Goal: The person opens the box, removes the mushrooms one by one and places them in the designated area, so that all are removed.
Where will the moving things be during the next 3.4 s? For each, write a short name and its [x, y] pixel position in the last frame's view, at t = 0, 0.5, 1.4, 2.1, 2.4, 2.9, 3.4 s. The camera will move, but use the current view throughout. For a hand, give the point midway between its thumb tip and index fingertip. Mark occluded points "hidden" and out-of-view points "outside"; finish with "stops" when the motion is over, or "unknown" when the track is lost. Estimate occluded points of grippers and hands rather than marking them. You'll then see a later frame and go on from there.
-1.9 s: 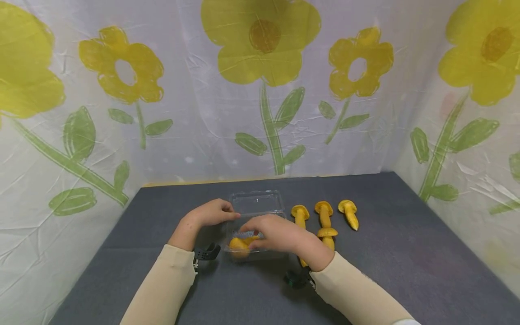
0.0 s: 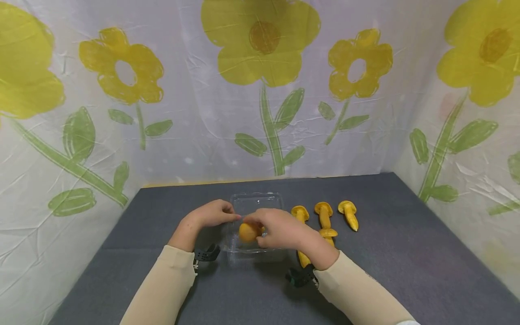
yellow toy mushroom: [251, 232] [262, 224] [294, 214] [321, 212] [337, 217] [354, 227] [361, 241]
right hand: [246, 231] [255, 224] [287, 217] [316, 216] [329, 214] [345, 218] [349, 222]

